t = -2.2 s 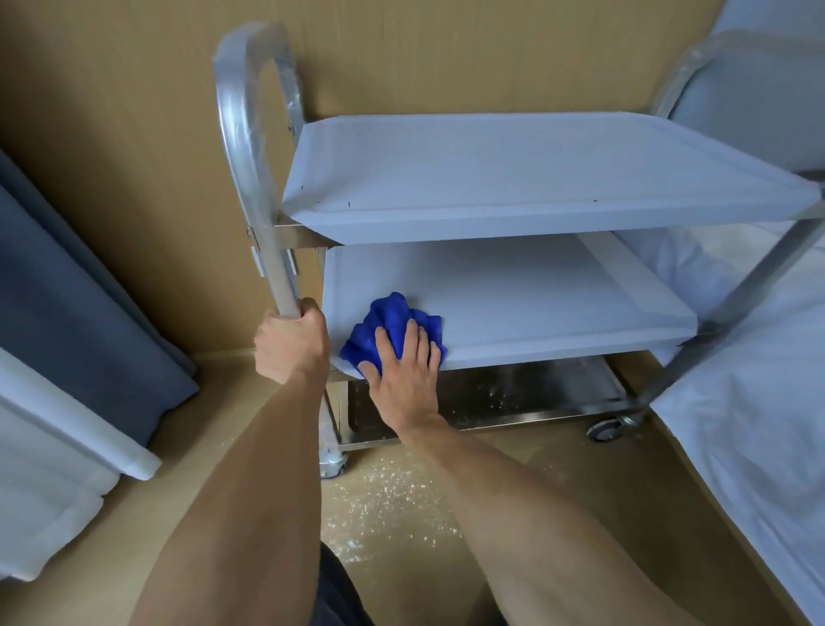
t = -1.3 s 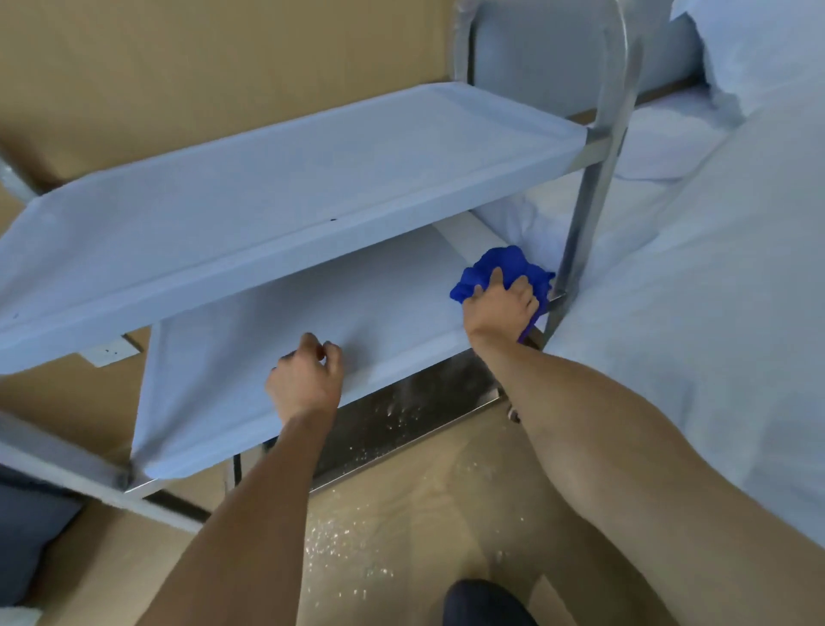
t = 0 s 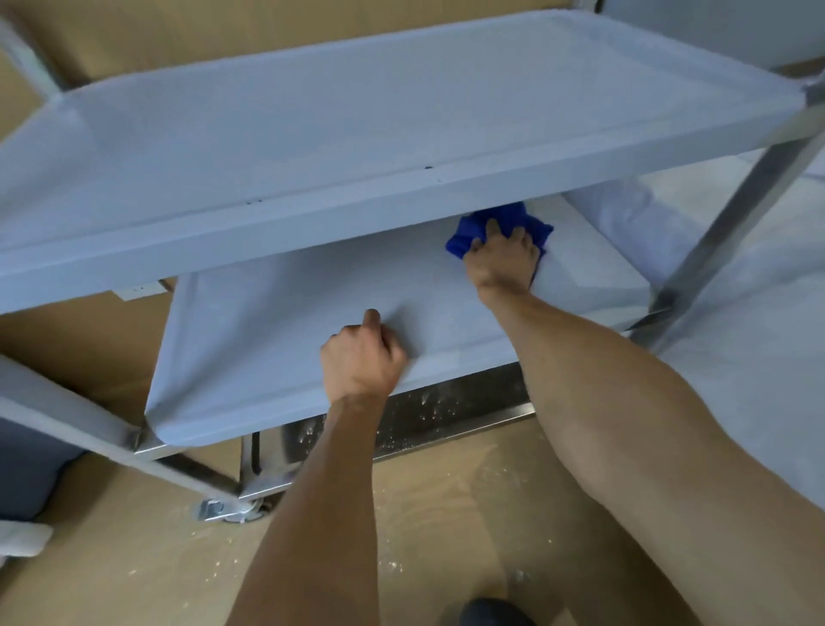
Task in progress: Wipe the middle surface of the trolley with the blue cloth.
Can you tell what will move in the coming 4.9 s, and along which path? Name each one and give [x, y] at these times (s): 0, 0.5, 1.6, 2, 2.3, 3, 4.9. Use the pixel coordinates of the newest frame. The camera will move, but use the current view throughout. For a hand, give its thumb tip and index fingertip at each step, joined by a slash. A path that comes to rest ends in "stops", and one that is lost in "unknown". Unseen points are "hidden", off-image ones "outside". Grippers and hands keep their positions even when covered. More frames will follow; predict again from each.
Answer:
blue cloth: [500, 227] [455, 297] [271, 372] [273, 546] outside outside hidden
three-tier metal trolley: [380, 239] [380, 239] [380, 239] [380, 239] [380, 239] [380, 239] [358, 262]
left hand: [375, 329]/[369, 335] [292, 360]/[289, 374] [196, 386]/[206, 405] [135, 503]/[188, 548] unknown
right hand: [479, 243]/[496, 227] [446, 315]/[458, 289] [277, 396]/[288, 363] [250, 490]/[243, 507] unknown

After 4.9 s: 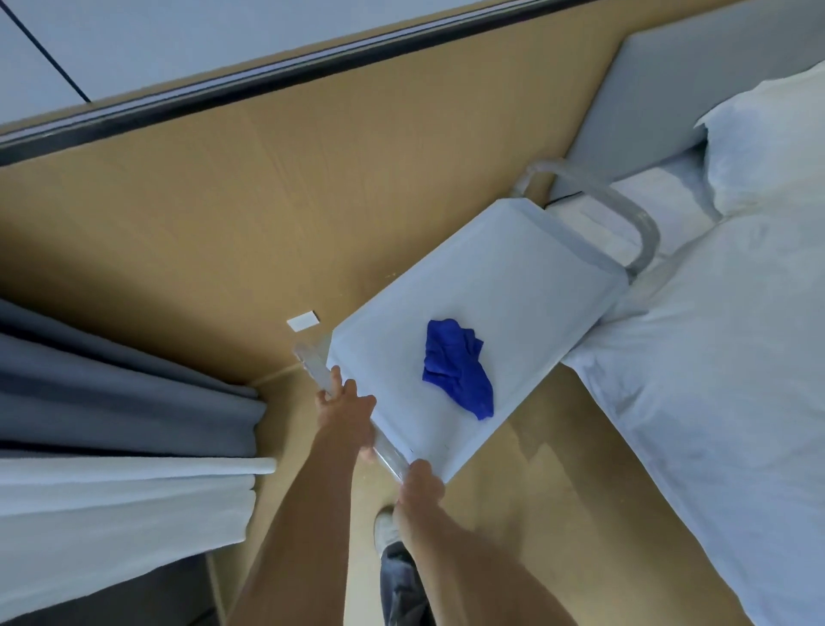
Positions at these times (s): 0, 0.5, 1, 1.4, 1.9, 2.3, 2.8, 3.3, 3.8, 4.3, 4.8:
three-tier metal trolley: [480, 329] [477, 338] [476, 364] [480, 405] [471, 439] [461, 444] [456, 427] [450, 406] [451, 394] [438, 355] [429, 321]
left hand: [372, 449]/[368, 409] [405, 489]/[389, 445] [466, 578]/[437, 530] outside/[552, 615] [492, 623]/[482, 592] [455, 584]/[434, 519] [478, 567]/[439, 487] [505, 531]/[473, 487] [478, 492]/[438, 420] [496, 420]/[441, 375] [503, 347]/[441, 320]

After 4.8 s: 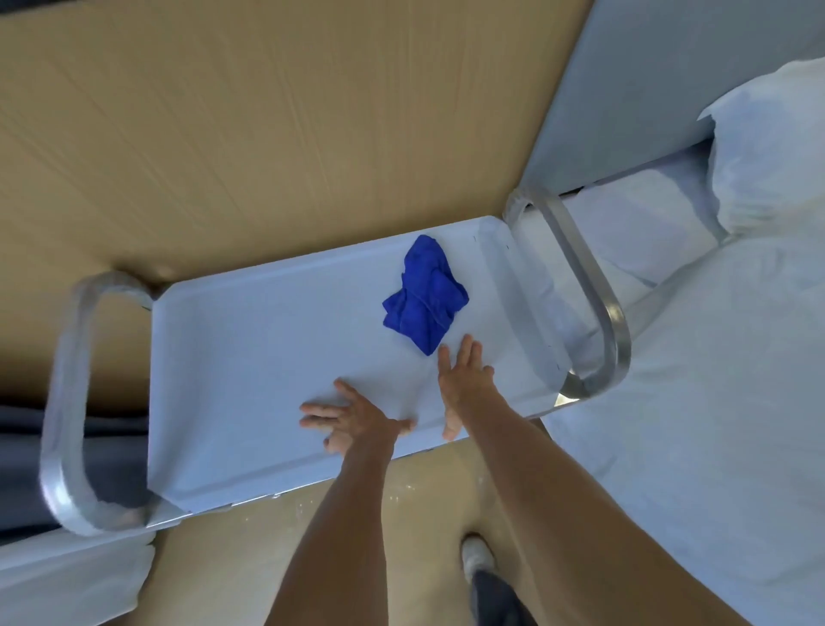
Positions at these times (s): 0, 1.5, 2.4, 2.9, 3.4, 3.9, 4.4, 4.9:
blue cloth: [425, 296] [440, 268] [395, 394] [380, 472] [427, 464] [451, 378] [461, 399] [461, 388]
three-tier metal trolley: [348, 361] [371, 340] stops
left hand: [416, 421]/[335, 380] [435, 287]/[425, 283] [381, 370]/[391, 383] [354, 495]/[357, 467] [415, 463]/[410, 454] [361, 403]/[362, 410] [383, 436]/[380, 437] [372, 424]/[355, 420]
right hand: [447, 435]/[450, 340] [461, 268]/[469, 249] [397, 346]/[417, 362] [388, 405]/[426, 383] [432, 417]/[430, 436] [408, 377]/[427, 355] [419, 403]/[437, 370] [427, 393]/[439, 366]

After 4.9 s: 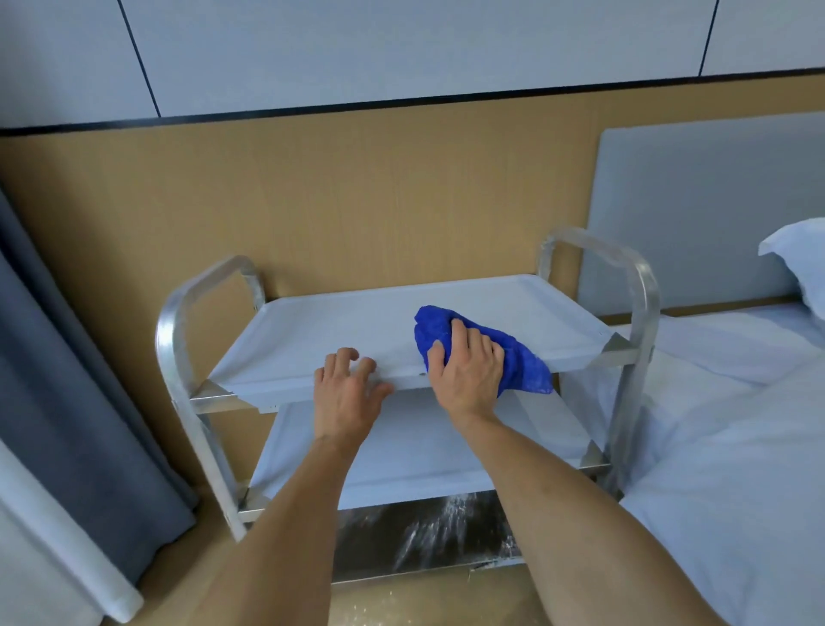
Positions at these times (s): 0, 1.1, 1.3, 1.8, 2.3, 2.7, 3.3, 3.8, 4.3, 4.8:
blue cloth: [480, 348] [530, 341] [611, 338] [580, 352] [530, 341] [474, 363] [301, 379] [245, 390] [486, 366] [459, 363]
left hand: [383, 385]/[368, 370] [403, 355]/[413, 356] [436, 362]/[418, 335] [442, 376]/[433, 345] [396, 387]/[390, 362] [313, 390]/[306, 338] [157, 379]/[176, 389] [147, 377]/[152, 391] [219, 413]/[181, 403] [309, 369]/[300, 357]
right hand: [442, 341]/[460, 328] [557, 329]/[576, 323] [587, 300]/[616, 292] [537, 339]/[552, 322] [558, 316]/[569, 319] [422, 367]/[440, 338] [249, 391]/[272, 337] [216, 411]/[212, 364] [445, 365]/[475, 341] [439, 376]/[457, 342]

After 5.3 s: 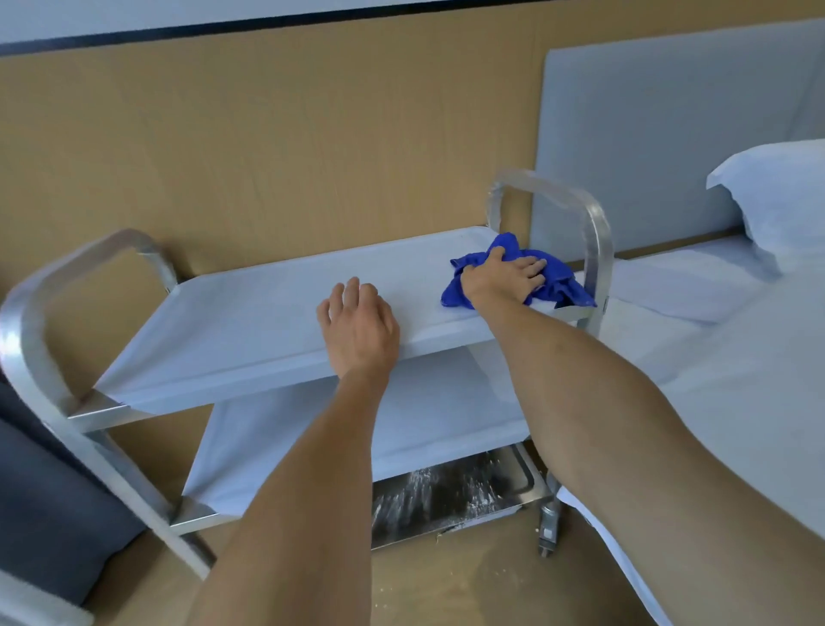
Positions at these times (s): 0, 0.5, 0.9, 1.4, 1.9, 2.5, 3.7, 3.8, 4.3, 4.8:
blue cloth: [516, 276] [508, 280] [508, 287] [507, 323] [179, 383] [150, 396] [445, 335] [384, 350] [265, 461] [228, 438]
left hand: [368, 303]/[368, 308] [370, 306]/[366, 319] [390, 307]/[365, 285] [364, 323]/[345, 288] [103, 429]/[62, 393] [109, 449]/[39, 430] [243, 468]/[197, 411] [231, 480]/[177, 429] [149, 456]/[130, 460] [150, 449]/[149, 466]
right hand: [471, 270]/[502, 255] [444, 278]/[484, 263] [489, 273]/[524, 272] [486, 351]/[528, 313] [171, 410]/[158, 365] [142, 420]/[137, 376] [421, 341]/[446, 317] [362, 368]/[378, 336] [263, 479]/[257, 435] [187, 471]/[204, 465]

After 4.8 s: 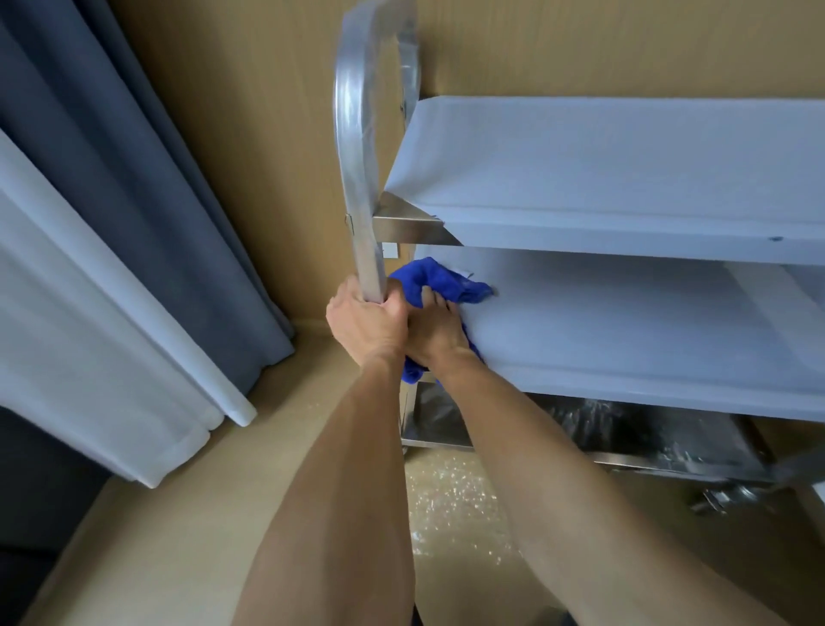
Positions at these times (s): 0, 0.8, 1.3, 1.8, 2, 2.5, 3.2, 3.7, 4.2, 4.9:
blue cloth: [432, 297] [468, 349] [482, 354] [588, 362] [492, 350] [517, 346] [675, 353] outside outside outside
left hand: [384, 284]/[374, 302] [395, 286]/[391, 310] [406, 292]/[402, 308] [415, 296]/[409, 312] [408, 291]/[400, 304] [457, 352]/[400, 353] [565, 364]/[533, 346] [618, 365]/[608, 356] [622, 356]/[605, 346] [617, 357]/[606, 344]
right hand: [389, 318]/[400, 317] [431, 390]/[445, 336] [473, 395]/[488, 338] [527, 388]/[565, 339] [451, 392]/[470, 334] [493, 393]/[498, 345] [660, 417]/[676, 347] [816, 393]/outside outside [777, 375]/outside

